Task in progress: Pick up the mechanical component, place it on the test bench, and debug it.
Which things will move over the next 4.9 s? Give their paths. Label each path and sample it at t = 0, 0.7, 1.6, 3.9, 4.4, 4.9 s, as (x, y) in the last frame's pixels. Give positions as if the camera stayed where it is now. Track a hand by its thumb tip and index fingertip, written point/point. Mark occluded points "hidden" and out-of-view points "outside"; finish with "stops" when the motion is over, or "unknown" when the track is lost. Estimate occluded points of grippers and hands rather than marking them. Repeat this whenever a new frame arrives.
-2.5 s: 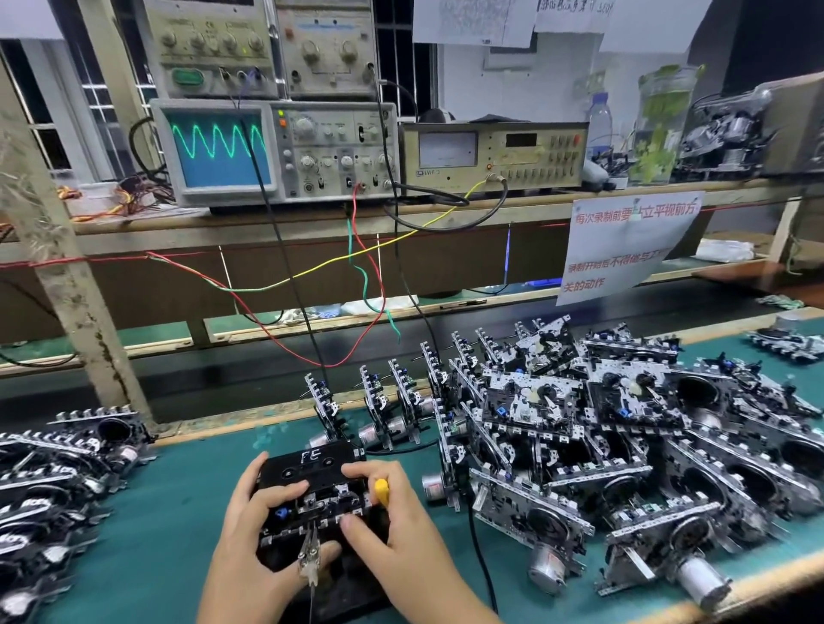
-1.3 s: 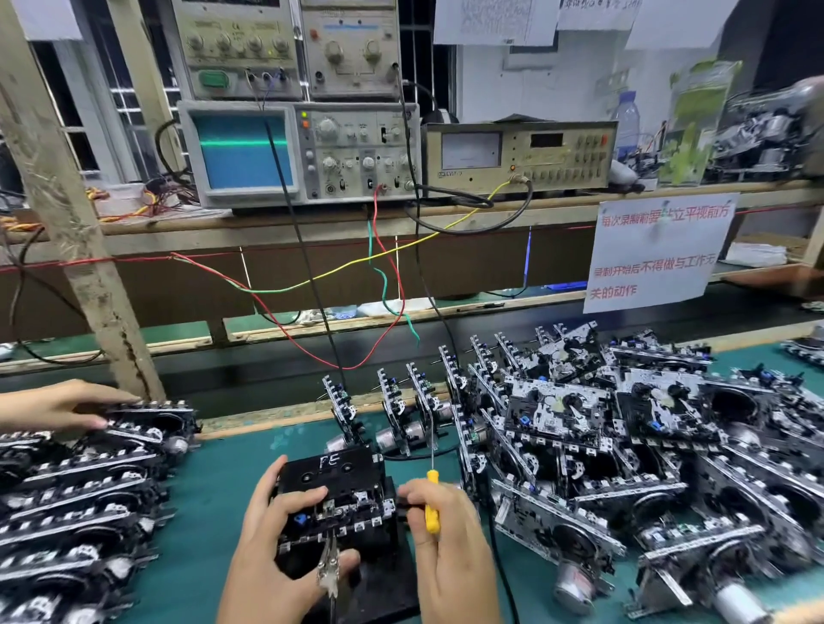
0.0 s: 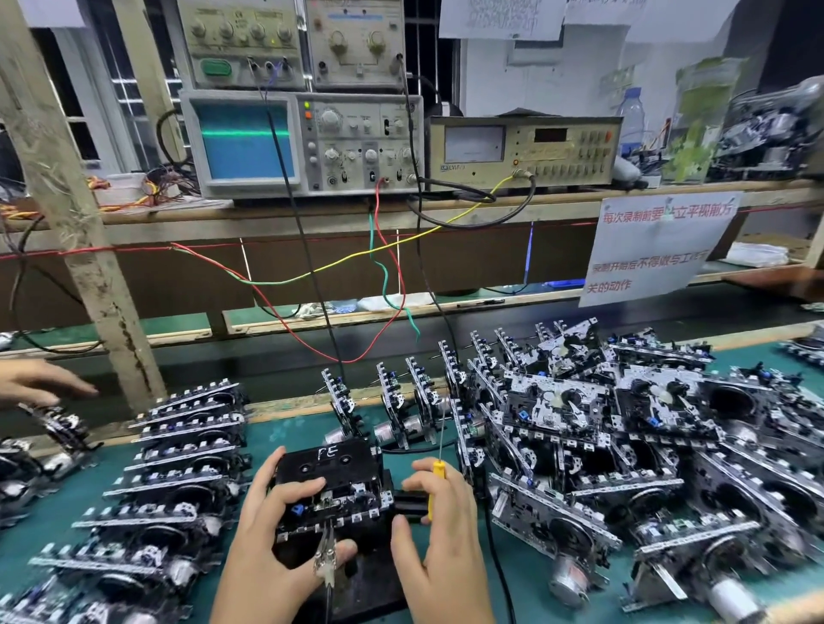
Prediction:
yellow-handled screwdriver: (438, 479) (433, 489) (429, 494) hidden hidden (399, 517)

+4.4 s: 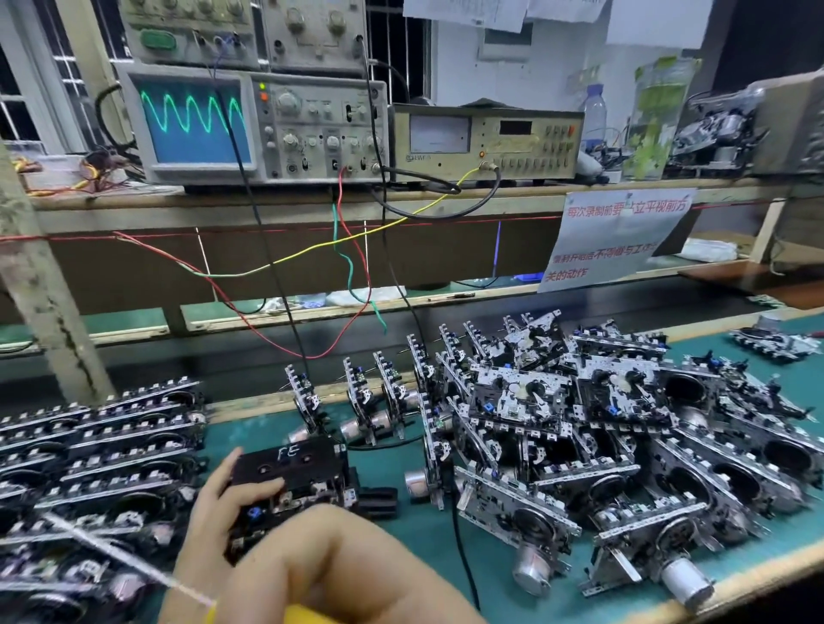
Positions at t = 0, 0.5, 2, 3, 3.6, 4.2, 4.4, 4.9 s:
yellow-handled screwdriver: hidden (359, 516) (387, 565) (343, 438) (357, 423) (330, 413) (329, 433) (345, 430)
black cassette tape: hidden (285, 463) (284, 465) (284, 466) (291, 458) (262, 426) (285, 464) (285, 464)
cassette deck mechanism: hidden (285, 510) (293, 509) (270, 518) stops
metal test clip with black cable: hidden (283, 562) (284, 562) outside stops

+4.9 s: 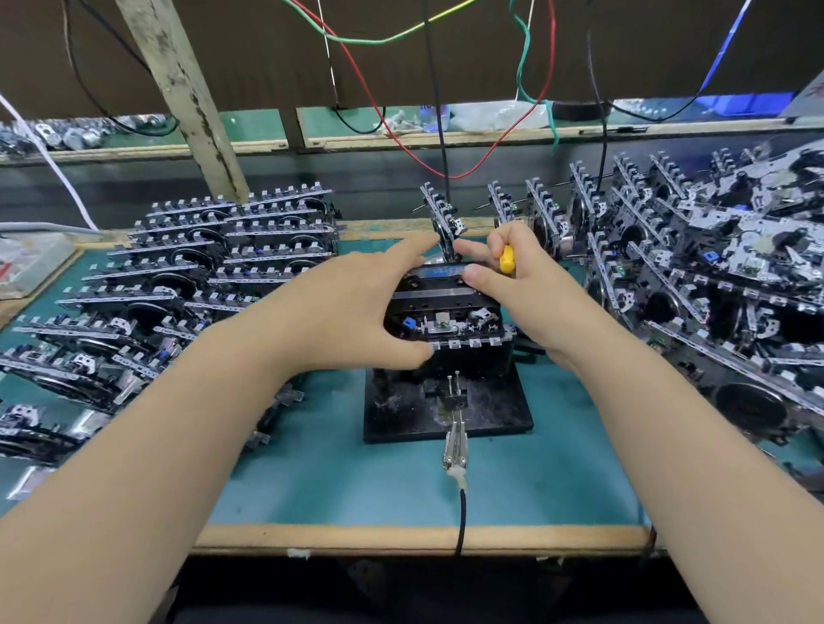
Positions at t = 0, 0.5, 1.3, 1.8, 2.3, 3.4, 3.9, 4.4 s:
yellow-handled screwdriver: (507, 259) (520, 256) (537, 305) (617, 333) (556, 372) (555, 346) (543, 351) (532, 355)
cassette deck mechanism: (448, 328) (448, 328) (441, 330) (448, 331) (459, 321) stops
metal test clip with black cable: (456, 444) (456, 444) (451, 370) (449, 375) (447, 380) (436, 372) (443, 370) (451, 369)
left hand: (431, 345)/(445, 235) (423, 340)/(439, 297) (461, 378)/(448, 313) (442, 383)/(415, 285) (478, 379)/(456, 304) (462, 367)/(437, 281) unknown
right hand: (464, 275)/(487, 261) (471, 266)/(505, 255) (495, 309)/(522, 314) (494, 340)/(485, 301) (486, 383)/(503, 366) (468, 405)/(489, 361) unknown

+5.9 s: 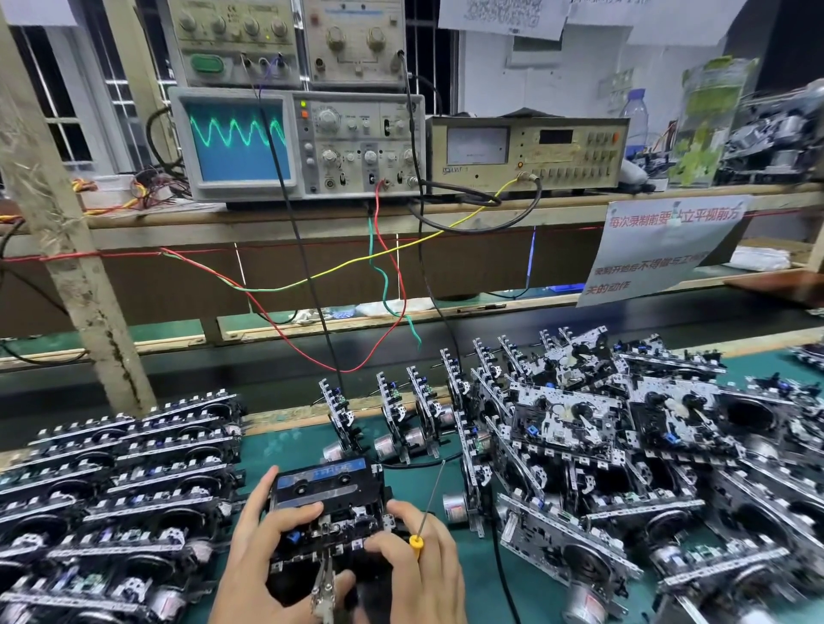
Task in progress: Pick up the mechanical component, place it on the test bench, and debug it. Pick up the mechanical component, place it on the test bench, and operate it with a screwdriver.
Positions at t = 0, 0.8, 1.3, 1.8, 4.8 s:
yellow-handled screwdriver: hidden hidden (402, 506) (396, 495) (438, 491)
black cassette tape: hidden hidden (330, 481) (348, 475) outside

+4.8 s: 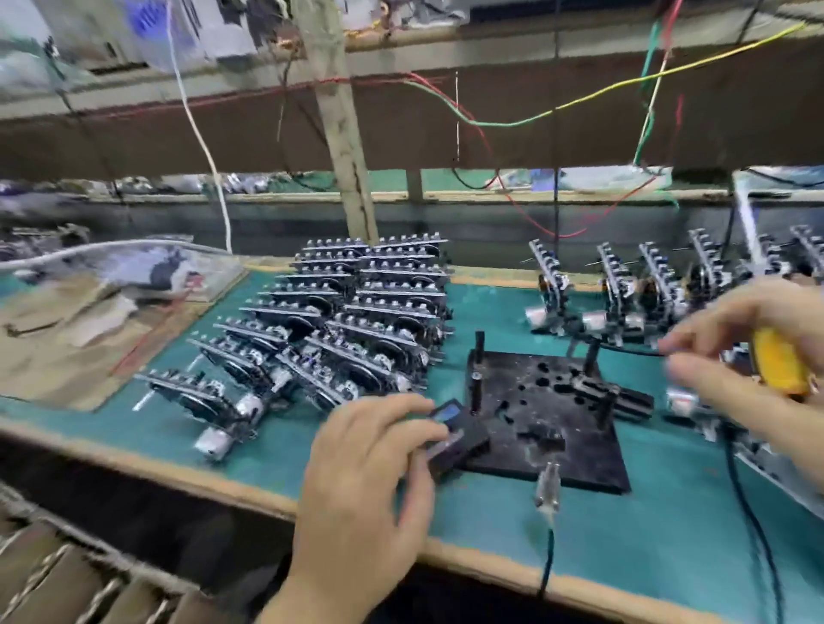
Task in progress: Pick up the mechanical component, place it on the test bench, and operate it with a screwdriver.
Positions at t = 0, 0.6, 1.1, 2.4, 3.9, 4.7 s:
yellow-handled screwdriver: (776, 354) (355, 355) (543, 302) (623, 328) (633, 350) (640, 359)
black cassette tape: (451, 435) (439, 446) (429, 456) (429, 456) (555, 333) (539, 335)
cassette deck mechanism: (322, 383) (297, 389) (475, 317) (537, 367) (553, 374) (546, 374)
metal test clip with black cable: (548, 489) (548, 489) (548, 489) (548, 489) (548, 489) (551, 469)
left hand: (421, 451)/(445, 430) (294, 372)/(299, 358) (482, 306)/(489, 227) (496, 407)/(495, 312) (528, 392)/(565, 332) (558, 443)/(541, 352)
right hand: (609, 376)/(641, 372) (326, 416)/(314, 377) (481, 365)/(529, 313) (598, 413)/(609, 338) (596, 353)/(618, 356) (607, 361)/(625, 365)

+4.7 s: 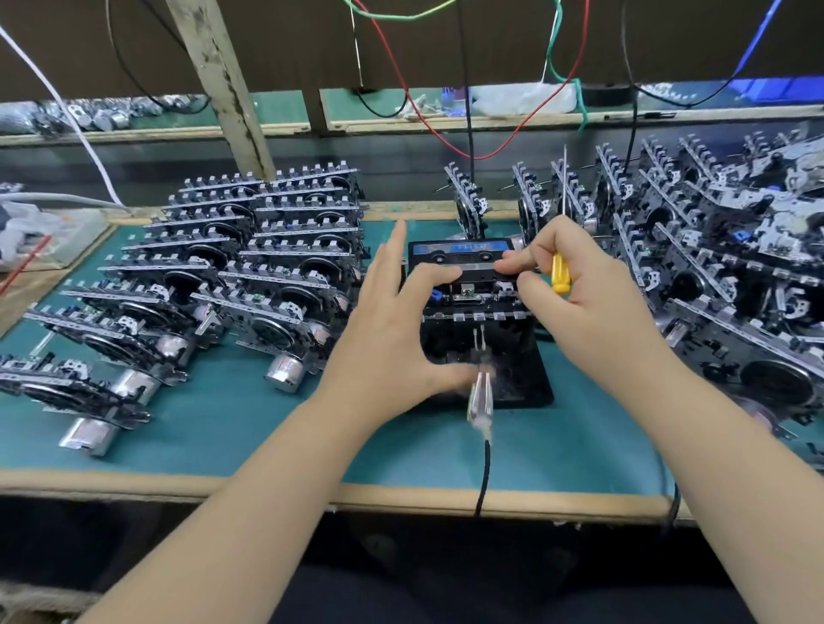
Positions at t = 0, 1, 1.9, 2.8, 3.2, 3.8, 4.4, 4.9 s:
yellow-handled screwdriver: (560, 270) (618, 210) (568, 182) (503, 184) (495, 178) (475, 178) (474, 171) (482, 172)
metal test clip with black cable: (482, 394) (475, 346) (480, 344) (479, 343) (479, 343) (476, 349) (477, 350) hidden
left hand: (487, 367)/(464, 277) (492, 351)/(471, 277) (475, 343)/(461, 275) (477, 342)/(461, 274) (480, 340)/(462, 278) (487, 344)/(464, 280) (491, 341)/(466, 273) (447, 304)/(425, 233)
right hand: (529, 278)/(546, 278) (592, 195)/(546, 199) (511, 211)/(523, 204) (464, 207)/(488, 168) (480, 187)/(468, 149) (462, 188)/(434, 125) (450, 187)/(432, 160) (441, 199)/(447, 168)

